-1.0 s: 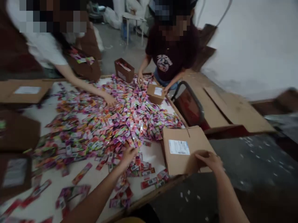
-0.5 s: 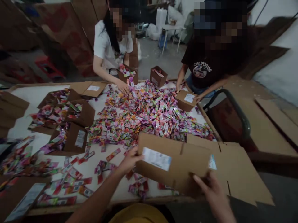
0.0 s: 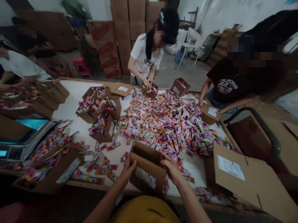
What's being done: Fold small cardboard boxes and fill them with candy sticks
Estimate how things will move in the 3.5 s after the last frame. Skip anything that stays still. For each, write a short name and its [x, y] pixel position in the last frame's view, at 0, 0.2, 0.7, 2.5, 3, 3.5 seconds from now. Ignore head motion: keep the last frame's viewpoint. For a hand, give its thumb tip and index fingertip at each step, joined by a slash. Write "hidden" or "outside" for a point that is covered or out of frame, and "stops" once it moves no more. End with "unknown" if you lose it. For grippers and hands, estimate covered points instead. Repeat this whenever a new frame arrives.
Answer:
small brown cardboard box with white label: [161, 166] [143, 168] [133, 170] [149, 143] [144, 146] [136, 151]
handful of colorful candy sticks: hidden hidden hidden hidden [146, 137] [135, 146]

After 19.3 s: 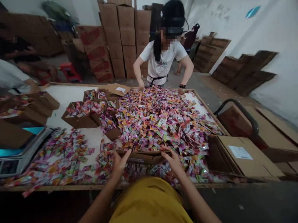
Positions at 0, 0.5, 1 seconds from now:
left hand: [129, 149]/[121, 146] [132, 156]/[126, 151] [129, 164]/[125, 155]
right hand: [162, 153]/[161, 148] [155, 156]/[154, 147] [144, 161]/[146, 151]

